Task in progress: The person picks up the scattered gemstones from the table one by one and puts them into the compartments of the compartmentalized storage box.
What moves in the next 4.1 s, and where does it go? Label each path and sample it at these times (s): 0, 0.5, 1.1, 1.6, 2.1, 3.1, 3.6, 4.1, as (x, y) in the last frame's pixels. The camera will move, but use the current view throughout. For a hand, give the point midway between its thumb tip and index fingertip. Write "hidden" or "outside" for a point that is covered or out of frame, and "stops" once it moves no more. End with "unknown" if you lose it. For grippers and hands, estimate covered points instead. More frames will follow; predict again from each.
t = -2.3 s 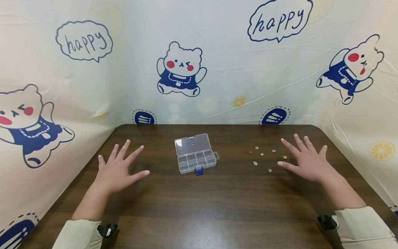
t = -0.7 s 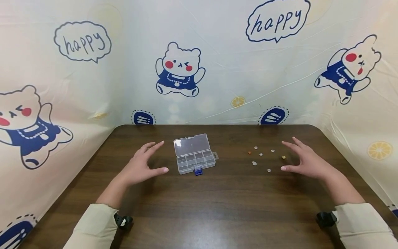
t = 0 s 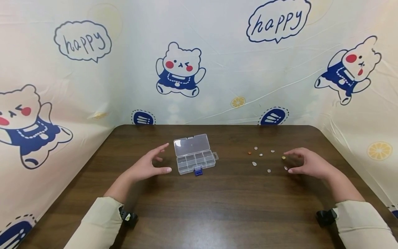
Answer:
small pale gemstone: (286, 168) (286, 168) (286, 168) (286, 168) (285, 168) (268, 155) (257, 152) (245, 153)
left hand: (163, 156) (169, 162) (174, 162) (178, 158) stops
right hand: (281, 163) (282, 169) (280, 170) (280, 170) (279, 169) (262, 157) (251, 154) (240, 155)

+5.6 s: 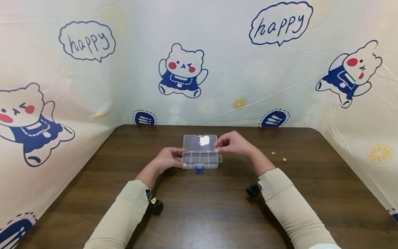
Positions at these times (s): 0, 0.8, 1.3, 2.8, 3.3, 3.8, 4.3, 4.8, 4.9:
small pale gemstone: (216, 149) (202, 149) (198, 149) (188, 158) stops
right hand: (210, 150) (196, 150) (191, 150) (186, 150) (189, 150) (195, 150) (203, 152) (210, 153) (212, 152)

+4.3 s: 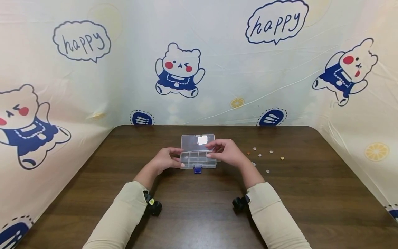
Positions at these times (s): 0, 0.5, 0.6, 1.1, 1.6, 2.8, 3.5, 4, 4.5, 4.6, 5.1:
right hand: (201, 152) (208, 152) (210, 152) (221, 151) (232, 153) (251, 154) (262, 155) (270, 153) (274, 154) stops

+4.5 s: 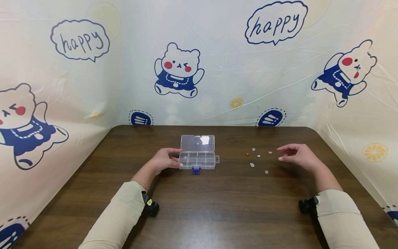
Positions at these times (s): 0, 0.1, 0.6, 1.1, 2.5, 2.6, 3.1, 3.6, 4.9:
small yellow gemstone: (281, 159) (281, 159) (281, 159) (281, 159) (271, 155) (268, 155) (260, 154) (252, 153) (232, 150)
right hand: (273, 155) (274, 156) (275, 157) (276, 159) (264, 156) (263, 156) (254, 156) (245, 155) (226, 152)

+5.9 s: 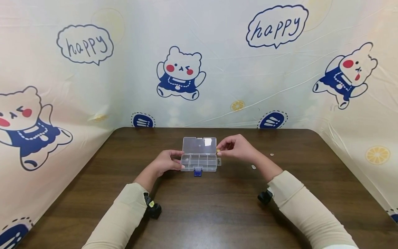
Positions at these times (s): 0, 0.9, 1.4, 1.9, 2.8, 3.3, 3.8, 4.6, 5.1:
small yellow gemstone: (218, 151) (206, 147) (200, 148) (198, 150) (196, 161) stops
right hand: (212, 153) (200, 148) (194, 149) (191, 152) (192, 151) (195, 150) (200, 153) (214, 154) (220, 155)

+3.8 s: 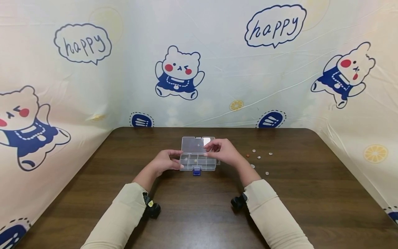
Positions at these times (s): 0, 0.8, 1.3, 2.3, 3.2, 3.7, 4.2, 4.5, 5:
right hand: (199, 152) (212, 153) (218, 154) (234, 155) (245, 158) (254, 163) (261, 167) (263, 170) (263, 173)

